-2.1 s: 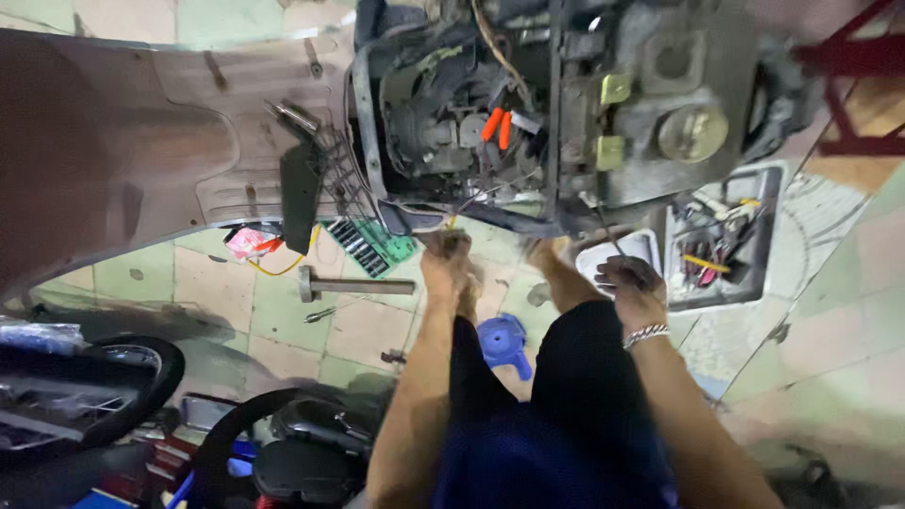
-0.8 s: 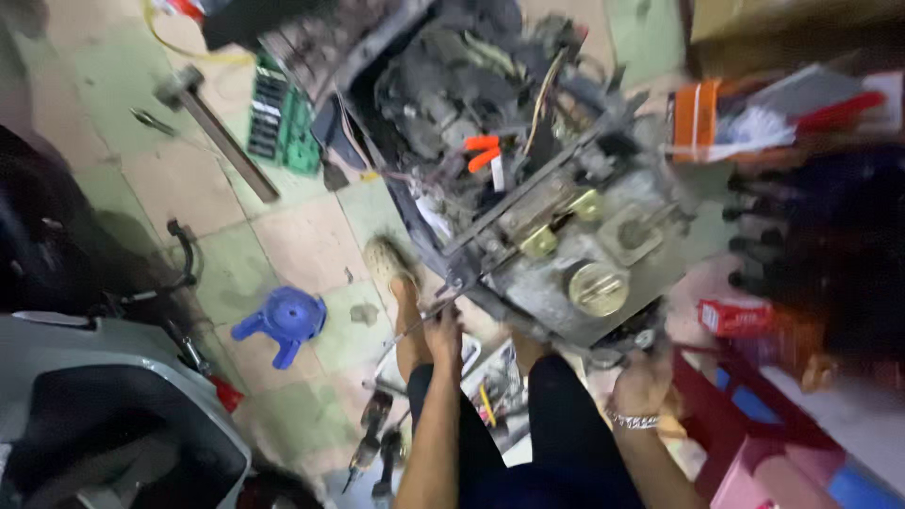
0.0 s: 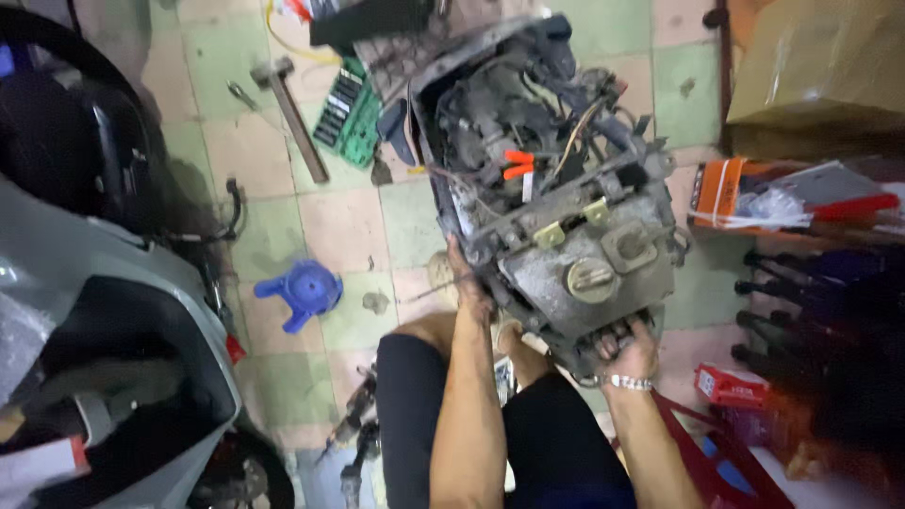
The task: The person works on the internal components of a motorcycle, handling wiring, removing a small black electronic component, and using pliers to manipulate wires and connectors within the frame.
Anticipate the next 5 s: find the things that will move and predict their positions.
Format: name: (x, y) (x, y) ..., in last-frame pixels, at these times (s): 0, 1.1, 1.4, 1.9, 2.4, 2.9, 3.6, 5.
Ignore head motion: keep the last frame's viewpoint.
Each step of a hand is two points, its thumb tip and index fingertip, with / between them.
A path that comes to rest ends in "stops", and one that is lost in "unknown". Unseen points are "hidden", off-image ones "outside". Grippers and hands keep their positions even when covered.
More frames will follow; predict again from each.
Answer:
left hand: (451, 242)/(469, 234) (444, 232)/(481, 233) (447, 236)/(477, 242) (448, 241)/(482, 244) (451, 240)/(484, 242) (449, 243)/(483, 234) (442, 241)/(482, 242) (451, 238)/(484, 248)

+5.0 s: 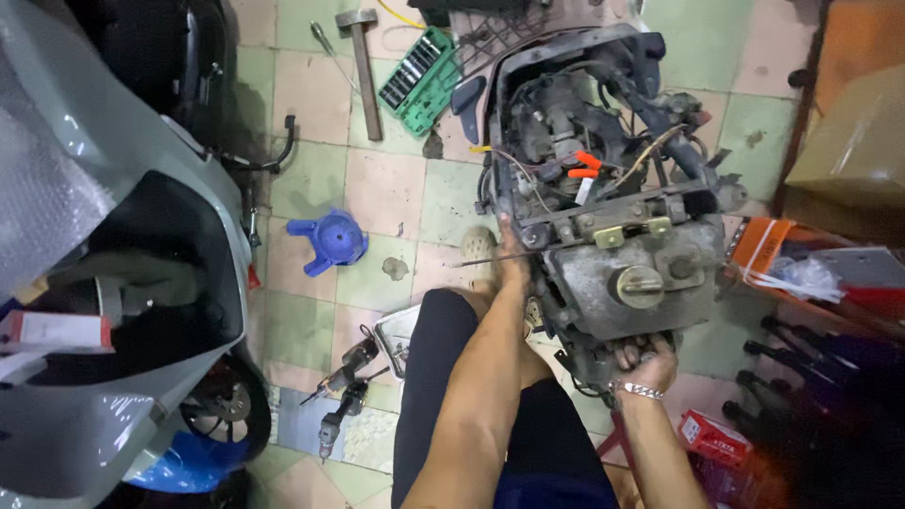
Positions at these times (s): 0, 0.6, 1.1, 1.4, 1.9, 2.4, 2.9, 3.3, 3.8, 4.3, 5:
right hand: (654, 329)/(648, 340) (659, 336)/(649, 338) (646, 335)/(639, 342) (653, 337)/(642, 338) (655, 341)/(645, 348) (653, 338)/(646, 343) (655, 359)/(643, 350) (659, 337)/(649, 343) (652, 346)/(642, 351) stops

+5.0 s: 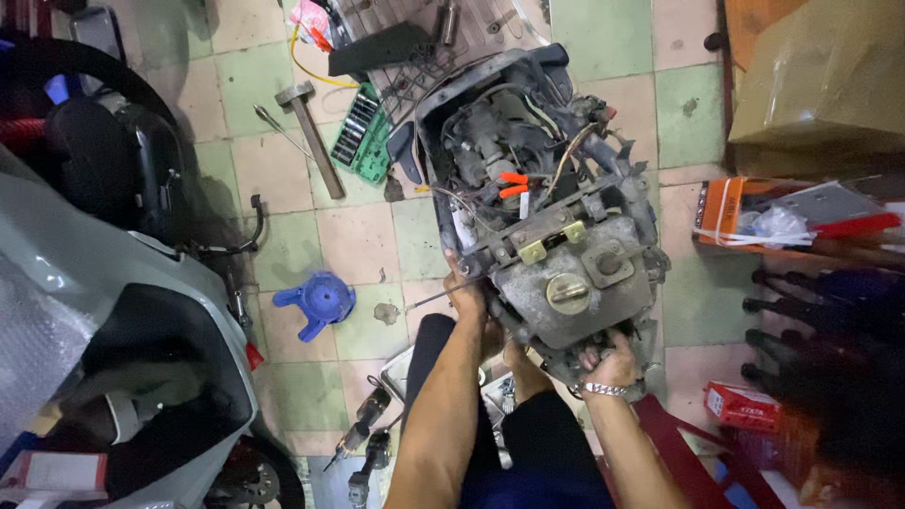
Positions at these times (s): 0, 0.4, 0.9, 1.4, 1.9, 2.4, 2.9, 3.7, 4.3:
left hand: (450, 256)/(480, 271) (455, 346)/(450, 342) (463, 120)/(457, 109) (462, 110)/(450, 114) (470, 107)/(450, 109) (468, 108)/(449, 110) (466, 109)/(446, 108) (465, 112)/(448, 110) (400, 186)/(404, 190)
right hand: (614, 331)/(606, 339) (614, 330)/(607, 337) (633, 361)/(627, 356) (628, 344)/(617, 345) (642, 341)/(628, 339) (640, 336)/(624, 344) (638, 334)/(625, 330) (645, 353)/(636, 341) (415, 332)/(409, 329)

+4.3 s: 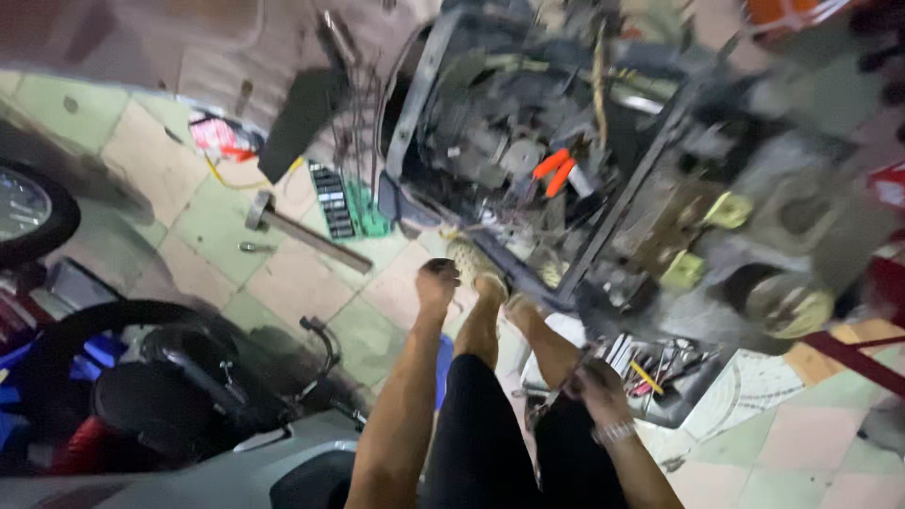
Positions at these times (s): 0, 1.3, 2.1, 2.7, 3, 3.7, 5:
left hand: (444, 262)/(449, 260) (513, 281)/(513, 276) (403, 145)/(396, 155) (393, 132)/(400, 127) (388, 117)/(397, 124) (367, 112)/(372, 115) (356, 90)/(358, 93)
right hand: (584, 365)/(575, 365) (516, 380)/(515, 380) (433, 140)/(441, 151) (431, 119)/(430, 138) (427, 118)/(429, 129) (439, 121)/(443, 120) (450, 127)/(465, 127)

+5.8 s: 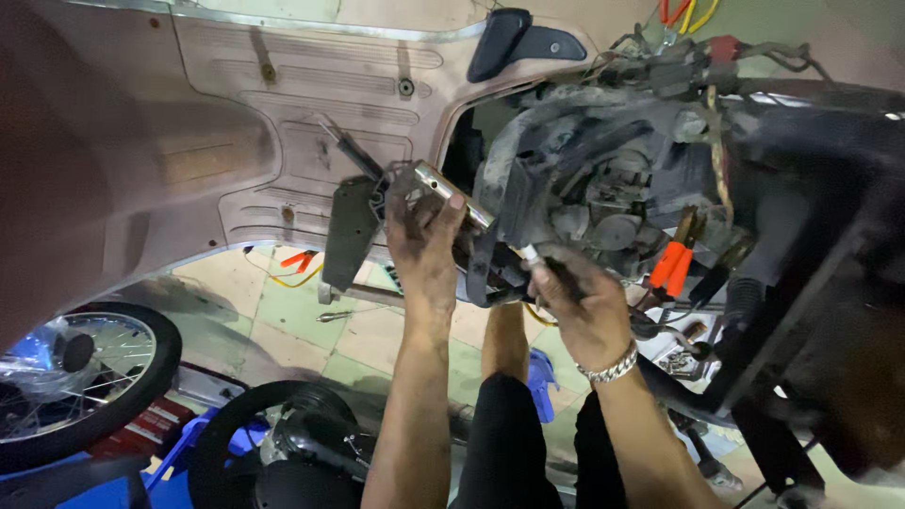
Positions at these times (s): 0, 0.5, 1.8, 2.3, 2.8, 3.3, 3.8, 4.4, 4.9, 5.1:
silver tubular spark plug socket: (452, 195) (501, 229) (469, 173) hidden hidden hidden hidden hidden hidden hidden
white ceramic spark plug: (533, 257) (537, 278) hidden hidden hidden hidden hidden hidden hidden hidden
left hand: (457, 201)/(415, 166) (492, 230)/(464, 188) (467, 139)/(474, 141) (491, 120)/(481, 123) (520, 127)/(494, 117) (523, 117)/(505, 101) (531, 116)/(510, 101) (525, 125)/(515, 112) (528, 116)/(519, 107) (529, 118)/(520, 112)
right hand: (539, 269)/(534, 256) (532, 282)/(533, 261) (583, 147)/(592, 84) (557, 119)/(571, 56) (535, 125)/(551, 55) (542, 108)/(552, 62) (541, 114)/(553, 62) (537, 118)/(552, 66) (542, 97)/(554, 60) (541, 95)/(555, 58)

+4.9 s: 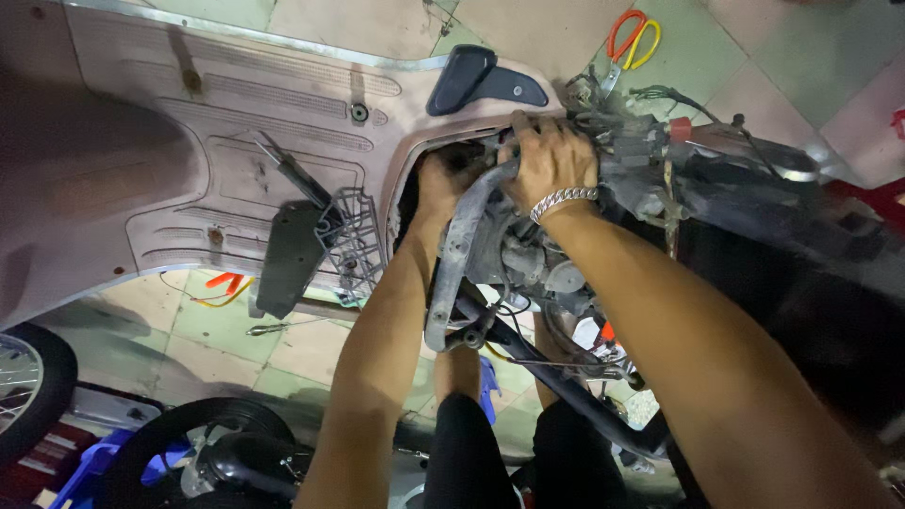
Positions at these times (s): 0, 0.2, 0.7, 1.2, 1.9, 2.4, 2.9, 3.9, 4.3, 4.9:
left hand: (489, 162)/(479, 148) (489, 162)/(479, 152) (483, 161)/(476, 158) (487, 165)/(473, 157) (492, 161)/(482, 156) (487, 162)/(475, 151) (469, 159)/(455, 149) (489, 166)/(474, 154) (488, 171)/(477, 159) (489, 168)/(482, 157)

